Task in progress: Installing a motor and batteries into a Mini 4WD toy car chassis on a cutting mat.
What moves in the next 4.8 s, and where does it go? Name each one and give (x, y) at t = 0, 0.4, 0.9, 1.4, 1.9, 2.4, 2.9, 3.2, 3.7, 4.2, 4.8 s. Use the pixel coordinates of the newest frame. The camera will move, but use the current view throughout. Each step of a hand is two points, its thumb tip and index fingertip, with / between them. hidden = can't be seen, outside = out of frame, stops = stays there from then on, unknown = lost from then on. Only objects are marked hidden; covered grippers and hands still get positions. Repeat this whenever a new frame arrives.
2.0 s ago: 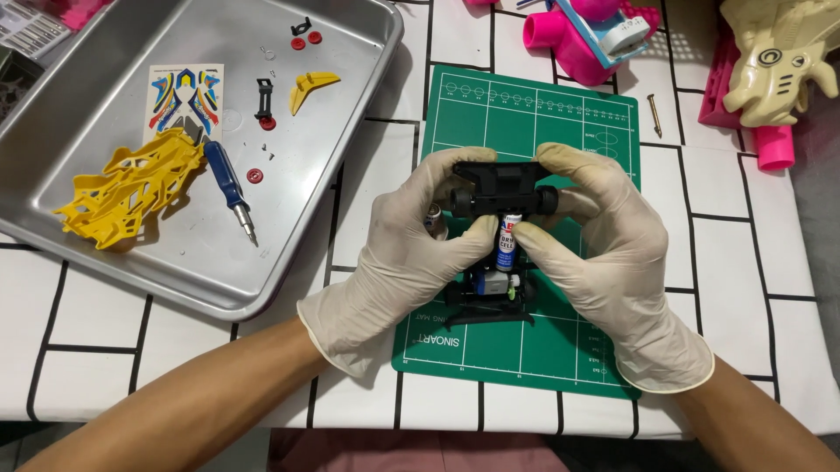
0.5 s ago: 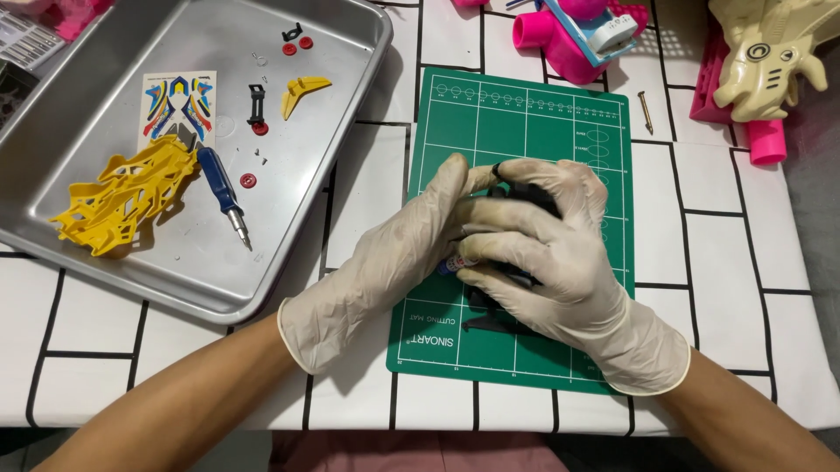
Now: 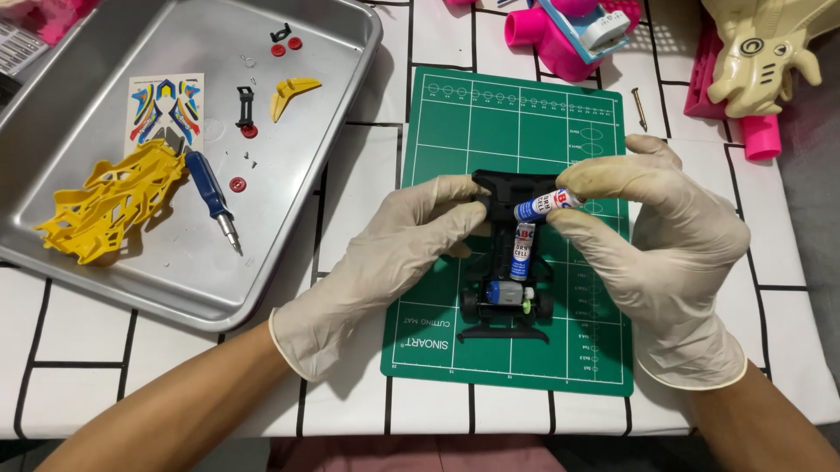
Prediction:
black toy car chassis: (509, 253) (501, 240) (492, 231) (489, 235) (486, 227) (484, 227) (484, 223) (484, 220) (483, 221) (481, 217) (485, 223)
blue and white AA battery: (547, 205) (551, 205) (511, 222) (493, 223) (481, 219) (477, 219) (476, 216) (478, 215) (477, 212) (476, 207) (491, 201)
left hand: (481, 209)/(494, 194) (470, 194)/(482, 182) (459, 186)/(468, 177) (460, 186)/(465, 178) (453, 180)/(459, 175) (453, 179)/(460, 176) (450, 178)/(455, 177) (451, 178)/(456, 176) (449, 176)/(453, 181) (446, 178)/(453, 171) (447, 177)/(460, 170)
right hand: (546, 210)/(582, 196) (545, 210)/(583, 198) (507, 232)/(535, 232) (493, 244)/(494, 253) (489, 250)/(486, 250) (490, 240)/(481, 243) (493, 226)/(478, 237) (499, 222)/(482, 233) (498, 216)/(481, 225) (512, 219)/(473, 220) (507, 211)/(505, 189)

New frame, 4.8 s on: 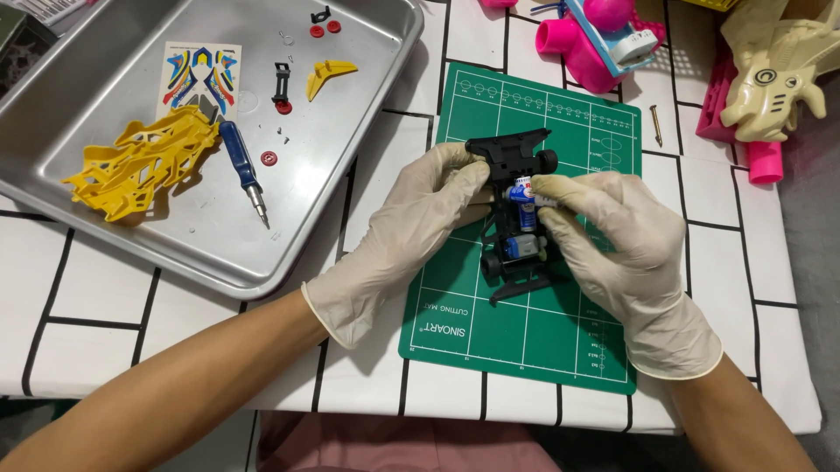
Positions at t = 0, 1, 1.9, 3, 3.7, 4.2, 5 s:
black toy car chassis: (513, 214) (524, 217) (526, 218) (525, 222) (531, 230) (529, 238) (530, 227)
blue and white AA battery: (525, 191) (562, 191) (556, 192) (521, 228) (524, 229) (524, 234) (527, 222)
left hand: (483, 166)/(492, 162) (512, 221)/(505, 157) (509, 226)/(505, 137) (513, 224)/(508, 139) (516, 232)/(519, 145) (513, 239)/(520, 158) (517, 223)/(516, 168)
right hand: (539, 202)/(542, 180) (569, 194)/(593, 184) (549, 208)/(561, 158) (528, 215)/(530, 194) (532, 206)/(526, 195) (527, 216)/(523, 206) (537, 208)/(537, 190)

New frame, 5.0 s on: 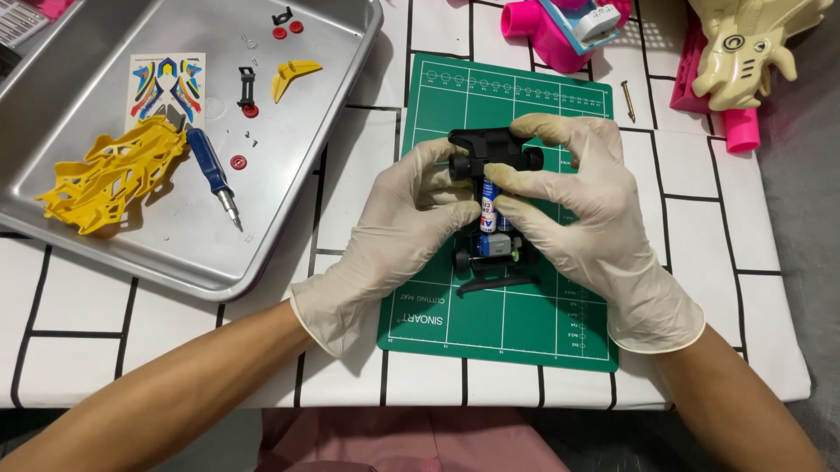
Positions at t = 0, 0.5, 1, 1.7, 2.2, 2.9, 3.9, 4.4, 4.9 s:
black toy car chassis: (493, 211) (490, 198) (491, 200) (488, 197) (485, 200) (482, 194) stops
blue and white AA battery: (488, 206) (501, 191) (501, 210) (487, 208) (486, 193) (479, 186) stops
left hand: (482, 208)/(477, 154) (474, 195)/(468, 137) (474, 196)/(471, 135) (472, 191)/(471, 137) (474, 197)/(470, 148) (467, 194)/(465, 143) (475, 194)/(456, 146) (465, 197)/(455, 146) (470, 191)/(458, 145)
right hand: (498, 192)/(495, 173) (511, 188)/(527, 169) (504, 199)/(508, 184) (483, 232)/(483, 202) (491, 225)/(485, 197) (480, 211)/(487, 202) (483, 202)/(484, 198) (480, 205)/(485, 193) (488, 202)/(486, 194)

